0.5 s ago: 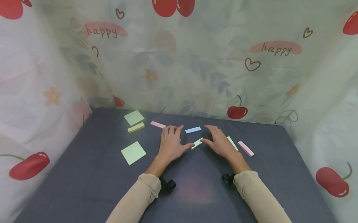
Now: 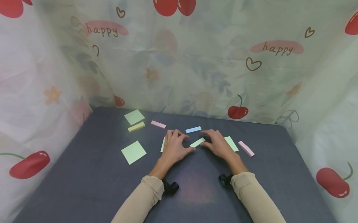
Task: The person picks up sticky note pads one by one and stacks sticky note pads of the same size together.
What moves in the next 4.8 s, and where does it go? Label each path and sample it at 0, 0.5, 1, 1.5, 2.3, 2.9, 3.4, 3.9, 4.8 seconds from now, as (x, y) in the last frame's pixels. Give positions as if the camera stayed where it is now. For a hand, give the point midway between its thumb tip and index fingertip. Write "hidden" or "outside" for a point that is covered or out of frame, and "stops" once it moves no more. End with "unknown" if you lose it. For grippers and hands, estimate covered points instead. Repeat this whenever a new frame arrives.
left hand: (191, 142) (191, 146) (191, 144) (192, 141) (189, 138) (191, 142) (191, 144) (191, 145) (187, 132)
right hand: (200, 137) (199, 140) (199, 143) (198, 141) (198, 141) (201, 143) (201, 145) (201, 146) (201, 133)

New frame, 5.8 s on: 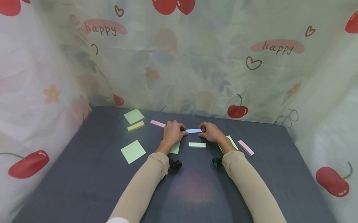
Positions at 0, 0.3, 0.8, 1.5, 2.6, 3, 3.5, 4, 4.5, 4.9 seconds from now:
narrow blue sticky note pad: (194, 131) (194, 131) (194, 128) (195, 130) (197, 134) (198, 139) (197, 143) stops
left hand: (187, 130) (187, 130) (187, 128) (190, 130) (191, 137) (192, 140) (192, 143) stops
right hand: (198, 131) (198, 132) (198, 128) (199, 131) (202, 135) (203, 140) (203, 143) stops

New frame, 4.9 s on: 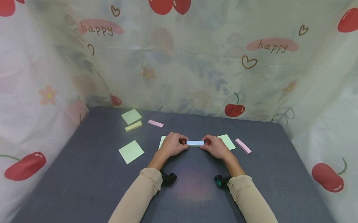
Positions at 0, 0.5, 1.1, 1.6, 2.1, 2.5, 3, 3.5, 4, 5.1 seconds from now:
narrow pink sticky note pad: (243, 146) (243, 146) (243, 146) (243, 146) (243, 146) (243, 146) (239, 145) (239, 146) (237, 142) (211, 132)
right hand: (200, 143) (200, 141) (208, 134) (216, 134) (228, 137) (236, 140) (241, 146) (242, 147) (240, 144) (215, 133)

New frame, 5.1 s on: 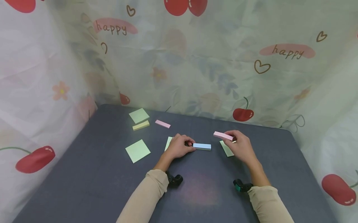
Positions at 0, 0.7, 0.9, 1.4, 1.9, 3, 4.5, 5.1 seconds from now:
narrow pink sticky note pad: (223, 136) (209, 136) (208, 137) (205, 139) (206, 136) (206, 139) (203, 145) (203, 145)
left hand: (194, 145) (194, 145) (196, 141) (198, 139) (199, 138) (198, 140) (195, 144) (195, 145)
right hand: (223, 137) (208, 136) (207, 137) (205, 139) (206, 138) (209, 140) (207, 145) (207, 147)

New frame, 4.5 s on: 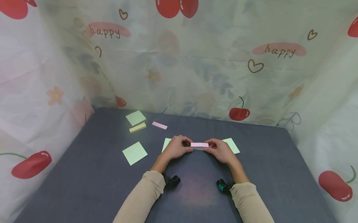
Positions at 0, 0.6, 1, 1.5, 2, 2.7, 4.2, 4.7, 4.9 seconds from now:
narrow pink sticky note pad: (159, 125) (159, 125) (159, 125) (159, 125) (159, 125) (160, 125) (168, 121) (178, 124) (182, 126)
left hand: (192, 145) (192, 145) (192, 143) (181, 131) (169, 125) (160, 123) (164, 122) (174, 125) (178, 126)

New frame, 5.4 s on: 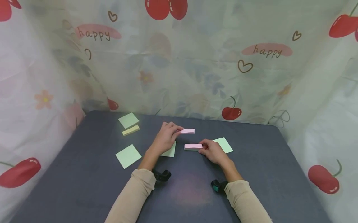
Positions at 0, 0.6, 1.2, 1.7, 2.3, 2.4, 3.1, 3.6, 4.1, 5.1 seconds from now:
narrow pink sticky note pad: (187, 131) (193, 135) (194, 138) (194, 138) (194, 136) (193, 135) (195, 142) (194, 144) stops
left hand: (182, 131) (188, 134) (189, 137) (189, 138) (189, 137) (189, 136) (190, 142) (189, 143) (186, 144) (180, 136)
right hand: (198, 147) (198, 147) (199, 140) (197, 138) (197, 141) (197, 141) (199, 142) (197, 144) stops

